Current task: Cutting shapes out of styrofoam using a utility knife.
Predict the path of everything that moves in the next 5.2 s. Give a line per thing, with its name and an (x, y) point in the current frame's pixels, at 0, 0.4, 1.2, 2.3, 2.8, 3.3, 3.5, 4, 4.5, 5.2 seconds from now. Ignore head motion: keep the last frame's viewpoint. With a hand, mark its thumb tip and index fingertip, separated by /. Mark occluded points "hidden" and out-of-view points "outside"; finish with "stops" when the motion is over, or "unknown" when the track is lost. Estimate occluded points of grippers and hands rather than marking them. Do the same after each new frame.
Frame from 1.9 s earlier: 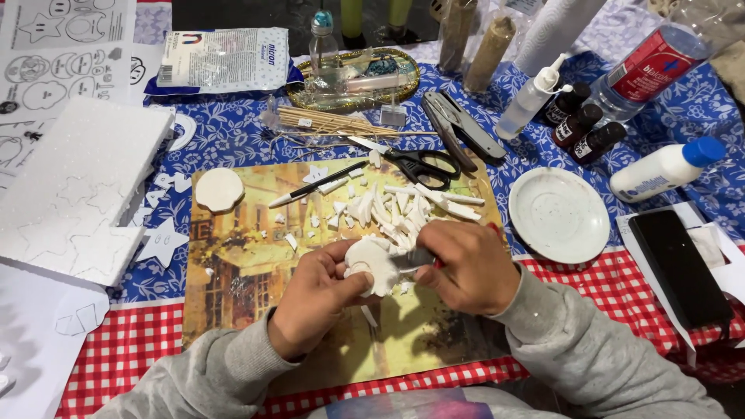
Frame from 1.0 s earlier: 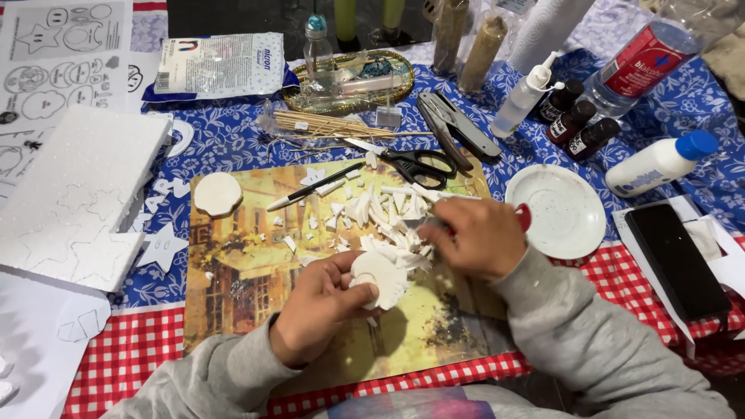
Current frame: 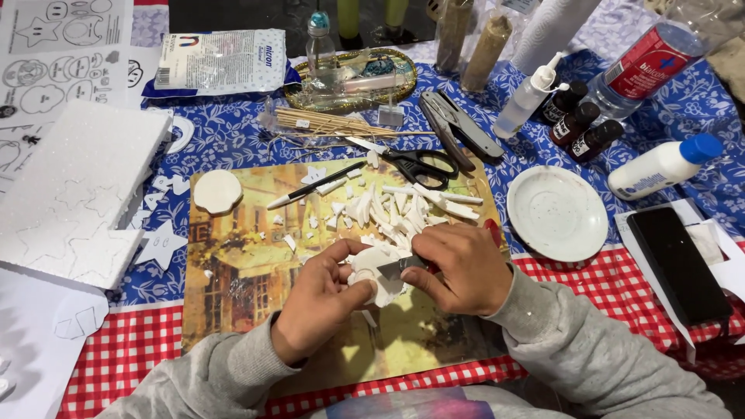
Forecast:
red and black utility knife: (414, 264) (416, 264) (439, 236) (414, 263) (437, 224) (423, 250) (440, 234) (426, 252) (423, 260) (422, 261)
left hand: (372, 286)/(377, 253) (378, 293)/(386, 262) (377, 292)/(384, 263) (370, 277)/(376, 249) (365, 273)/(373, 247) (370, 274)/(375, 247) (366, 272)/(372, 247) (373, 279)/(380, 251) (374, 284)/(385, 259) (376, 287)/(387, 263)
right hand: (400, 275)/(428, 260) (400, 278)/(425, 256) (423, 245)/(447, 237) (396, 278)/(433, 264) (417, 238)/(447, 234) (403, 263)/(441, 252) (426, 246)/(456, 243) (406, 269)/(439, 249) (407, 277)/(436, 254) (409, 280)/(439, 256)

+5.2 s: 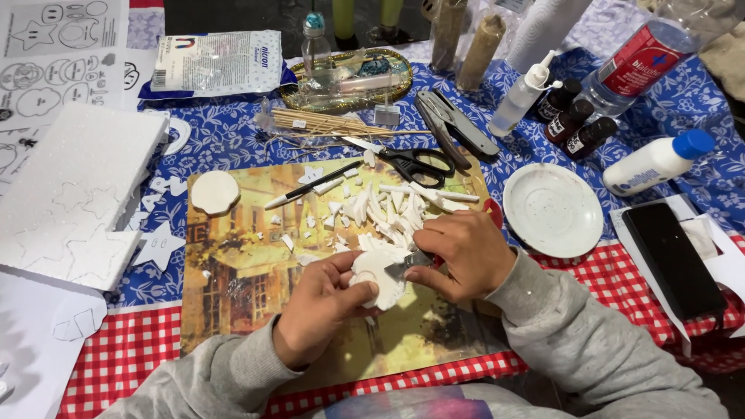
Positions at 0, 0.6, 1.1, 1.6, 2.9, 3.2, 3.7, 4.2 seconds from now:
red and black utility knife: (417, 260) (417, 258) (429, 237) (421, 281) (443, 239) (441, 245) (414, 266) (410, 281)
left hand: (372, 286)/(383, 262) (373, 287)/(381, 261) (371, 287)/(381, 262) (377, 292)/(386, 270) (371, 277)/(375, 248) (374, 284)/(382, 256) (372, 276)/(380, 251) (374, 282)/(387, 259)
right hand: (404, 278)/(434, 254) (401, 274)/(429, 253) (411, 248)/(445, 236) (404, 274)/(394, 255) (404, 259)/(413, 229) (414, 237)/(422, 236) (422, 267)/(414, 257) (405, 297)/(419, 276)

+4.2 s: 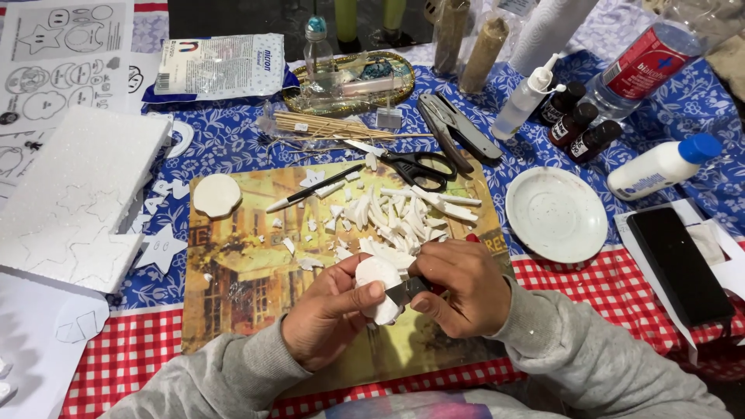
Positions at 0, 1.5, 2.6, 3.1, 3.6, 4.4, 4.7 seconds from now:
red and black utility knife: (416, 286) (418, 285) (451, 267) (418, 278) (419, 284) (450, 246) (454, 266)
round white foam disc: (378, 289) (382, 297) (369, 273) (369, 276) (376, 289) (377, 285) (377, 280)
left hand: (379, 286)/(392, 264) (382, 296)/(399, 273) (378, 276)/(376, 257) (373, 273)/(374, 254) (382, 288)/(386, 264) (382, 285)/(387, 260) (385, 283)/(377, 262)
right hand: (411, 303)/(424, 281) (415, 301)/(437, 285) (421, 252)/(439, 259) (415, 290)/(439, 284) (412, 296)/(434, 284) (418, 258)/(437, 250) (409, 267)/(412, 267)

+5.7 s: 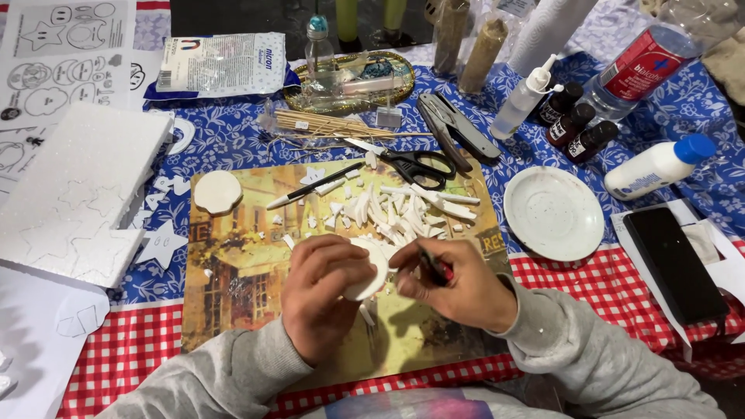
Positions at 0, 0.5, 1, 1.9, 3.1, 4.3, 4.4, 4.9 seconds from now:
red and black utility knife: (435, 267) (437, 256) (419, 279) (416, 280) (445, 251) (440, 229) (439, 226) (426, 259)
round white foam disc: (369, 269) (367, 265) (370, 274) (376, 282) (369, 273) (316, 208) (288, 194) (356, 238)
left hand: (360, 287)/(368, 266) (380, 276)/(371, 243) (377, 276)/(382, 250) (380, 285)/(392, 262) (373, 273)/(373, 251) (308, 205)/(301, 192) (282, 185)/(274, 174) (347, 233)/(339, 220)
right hand: (397, 288)/(393, 271) (399, 275)/(405, 270) (412, 296)/(433, 279) (410, 299)/(431, 279) (412, 260)/(429, 252) (409, 227)/(428, 228) (410, 225)/(429, 226) (385, 274)/(395, 249)

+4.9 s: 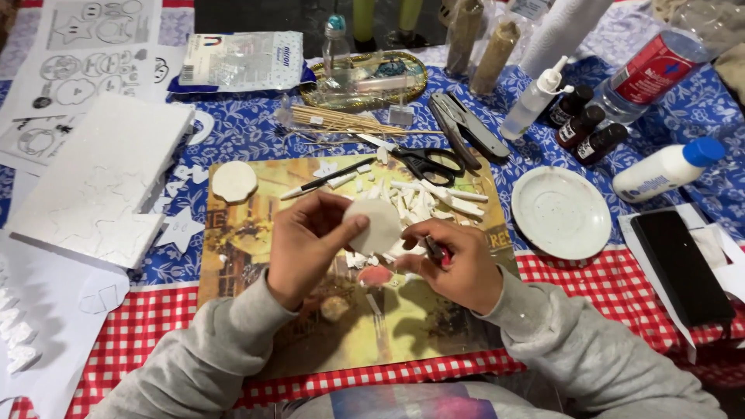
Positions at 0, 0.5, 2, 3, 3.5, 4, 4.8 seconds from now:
red and black utility knife: (438, 251) (444, 249) (447, 219) (433, 220) (436, 220) (460, 223) (458, 253)
round white foam disc: (371, 226) (382, 235) (174, 162) (16, 299) stops
scalloped white foam disc: (234, 182) (234, 182) (185, 173) (35, 316) stops
styrofoam sheet with star outlines: (105, 178) (105, 178) (105, 178) (98, 175) (74, 140) (302, 113) (342, 136)
left hand: (362, 222)/(355, 209) (369, 231)/(363, 216) (198, 184)/(200, 143) (71, 215)/outside (12, 158)/outside (225, 194)/(215, 180) (320, 208)/(314, 182)
right hand: (397, 263)/(407, 240) (411, 250)/(408, 237) (424, 215)/(432, 210) (417, 224)/(425, 211) (418, 225)/(428, 214) (420, 233)/(415, 188) (442, 266)/(440, 251)

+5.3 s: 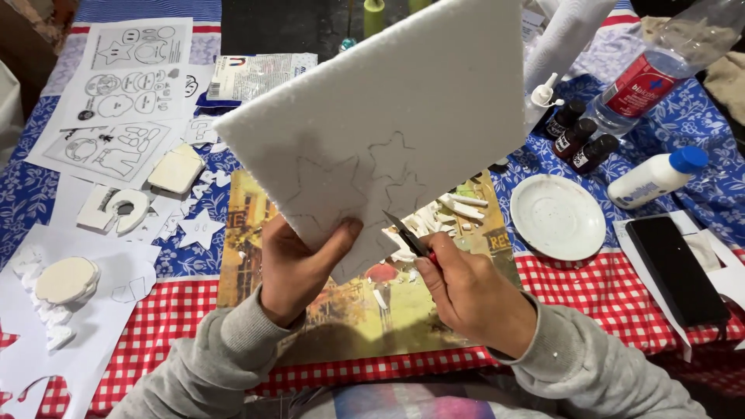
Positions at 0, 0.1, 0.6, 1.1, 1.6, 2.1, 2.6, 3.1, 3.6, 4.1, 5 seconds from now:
red and black utility knife: (417, 244) (415, 245) (407, 240) (401, 238) (394, 240) (396, 244) (439, 251) (488, 213) (424, 254) (409, 255) (397, 252)
styrofoam sheet with star outlines: (378, 128) (382, 131) (382, 130) (388, 133) (397, 145) (348, 118) (363, 129) (329, 144) (291, 160) (300, 166) (306, 171)
left hand: (353, 228)/(347, 208) (353, 230)/(350, 209) (359, 226)/(352, 209) (363, 227)/(357, 213) (361, 227)/(354, 211) (333, 210)/(322, 191) (363, 240)/(342, 205) (256, 331)/(300, 276) (324, 260)/(318, 249) (330, 267)/(324, 257) (329, 265)/(324, 255)
right hand: (420, 264)/(424, 255) (419, 265)/(426, 257) (414, 265)/(422, 248) (409, 262)/(417, 249) (408, 265)/(412, 252) (409, 266)/(414, 259) (404, 250)/(408, 237) (455, 227)/(454, 201) (424, 278)/(424, 274) (410, 278)/(410, 271) (404, 275)/(405, 267)

